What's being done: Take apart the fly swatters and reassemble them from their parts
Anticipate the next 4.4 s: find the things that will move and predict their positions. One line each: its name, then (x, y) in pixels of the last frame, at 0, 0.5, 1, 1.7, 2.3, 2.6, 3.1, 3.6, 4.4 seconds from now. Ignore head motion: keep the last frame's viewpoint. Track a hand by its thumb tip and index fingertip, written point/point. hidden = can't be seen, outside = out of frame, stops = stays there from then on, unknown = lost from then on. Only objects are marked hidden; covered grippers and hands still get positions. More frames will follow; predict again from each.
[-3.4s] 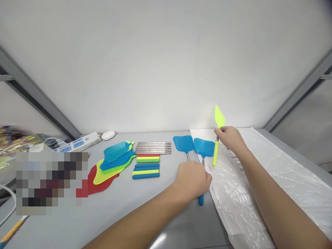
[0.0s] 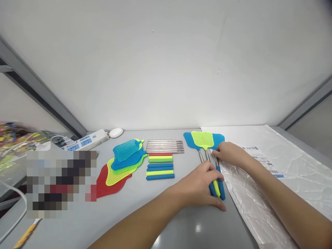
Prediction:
blue fly swatter: (216, 160) (215, 162) (208, 163) stops
blue handle grip: (160, 177) (160, 177) (163, 182) (165, 181) (175, 193) (167, 162) (159, 163) (158, 164) (157, 184)
telescopic metal rod: hidden hidden hidden (165, 142) (167, 136) (193, 144) (187, 156) (187, 159) (175, 181)
left hand: (230, 216)/(227, 183) (234, 214)/(223, 192) (164, 182)/(158, 178) (165, 187)/(160, 181) (174, 201)/(168, 193) (160, 168)/(163, 165) (156, 167)/(158, 164) (157, 169)/(160, 164) (153, 206)/(170, 173)
right hand: (215, 151)/(223, 156) (213, 147)/(223, 154) (203, 153)/(207, 157) (169, 140)/(172, 142) (174, 134)/(177, 136) (198, 148)/(196, 147) (197, 155)/(194, 153) (197, 159)/(195, 155) (182, 182)/(183, 181)

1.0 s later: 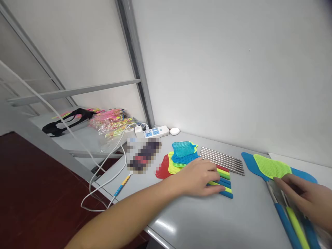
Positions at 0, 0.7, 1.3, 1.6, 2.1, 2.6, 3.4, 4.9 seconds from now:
blue handle grip: (219, 192) (219, 191) (231, 210) (226, 173) (217, 170) (217, 171) (228, 191) (181, 144)
telescopic metal rod: hidden (221, 152) (224, 146) (265, 166) (254, 177) (255, 181) (252, 198) (193, 137)
left hand: (227, 192)/(216, 184) (224, 198)/(217, 189) (234, 218)/(224, 205) (224, 176)/(224, 175) (220, 173)/(221, 171) (222, 176)/(225, 173) (243, 211)/(250, 187) (192, 150)/(182, 149)
right hand: (274, 184)/(280, 192) (228, 151)/(229, 155) (234, 146)/(236, 150) (273, 175)/(268, 172) (272, 183)/(265, 177) (274, 187)/(270, 181) (253, 203)/(253, 203) (265, 202)/(263, 191)

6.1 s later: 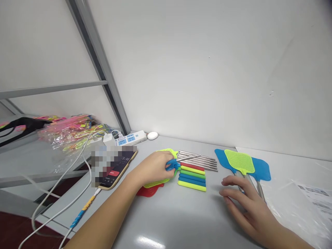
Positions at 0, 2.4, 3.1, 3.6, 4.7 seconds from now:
blue handle grip: (166, 165) (209, 201) (208, 206) (206, 212) (201, 220)
telescopic metal rod: (186, 158) (228, 184) (225, 190) (225, 196) (232, 202)
blue mesh swatter head: (172, 165) hidden (253, 161) (256, 166) (269, 168)
left hand: (174, 169)/(168, 170) (219, 195)/(221, 205) (221, 198)/(223, 214) (221, 201)/(221, 222) (220, 203)/(216, 227)

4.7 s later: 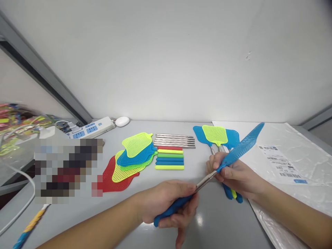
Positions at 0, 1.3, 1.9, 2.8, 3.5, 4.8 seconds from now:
blue handle grip: (174, 207) (187, 173) (189, 165) (204, 191) (151, 233) (159, 169)
telescopic metal rod: (205, 181) (211, 154) (217, 145) (229, 154) (208, 168) (231, 141)
blue mesh swatter head: (244, 146) (243, 131) (254, 120) (262, 112) (252, 125) outside
left hand: (194, 184)/(189, 210) (190, 179)/(178, 189) (186, 171)/(177, 182) (249, 140)/(238, 159) (201, 177)/(195, 200) (180, 165)/(168, 172)
right hand: (222, 170)/(217, 168) (224, 140)/(231, 152) (238, 128)/(235, 136) (244, 132)/(251, 154) (212, 164)/(204, 167) (266, 121)/(253, 132)

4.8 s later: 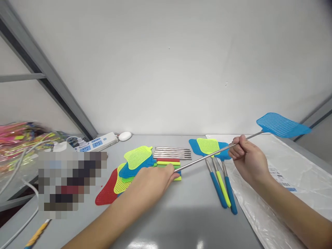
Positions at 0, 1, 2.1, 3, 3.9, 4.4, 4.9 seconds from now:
blue handle grip: (158, 178) (125, 166) (156, 165) (167, 180) (150, 163) (147, 163) (164, 177)
telescopic metal rod: (218, 151) (237, 140) (236, 150) (245, 166) (232, 151) (229, 150) (235, 170)
left hand: (176, 174)/(166, 183) (163, 160)/(152, 166) (168, 164)/(159, 167) (188, 179)/(178, 179) (165, 162)/(155, 168) (163, 162)/(153, 168) (184, 179)/(171, 183)
right hand: (243, 134)/(235, 144) (259, 127)/(260, 136) (234, 141)/(230, 149) (207, 170)/(208, 175) (217, 154)/(213, 153) (219, 153)/(217, 152) (205, 174)/(204, 174)

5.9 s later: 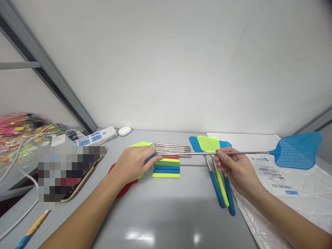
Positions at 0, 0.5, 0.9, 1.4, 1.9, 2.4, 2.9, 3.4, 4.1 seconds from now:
blue handle grip: (143, 156) (165, 177) (153, 166) (148, 163) (164, 175) (201, 177) (243, 170) (236, 172) (243, 197)
telescopic metal rod: (214, 153) (228, 178) (209, 162) (205, 150) (195, 165) (214, 158) (239, 149) (235, 150) (237, 169)
blue mesh swatter head: (298, 151) (308, 182) (282, 156) (278, 129) (257, 130) (243, 131) (249, 127) (241, 128) (237, 149)
left hand: (159, 156)/(150, 161) (188, 181)/(174, 180) (174, 168)/(163, 170) (165, 161)/(160, 165) (181, 170)/(173, 176) (207, 176)/(207, 159) (239, 203)/(250, 188) (242, 209)/(248, 211) (230, 220)/(234, 203)
right hand: (219, 152)/(217, 154) (205, 181)/(207, 180) (215, 163)/(214, 161) (251, 138)/(235, 141) unknown

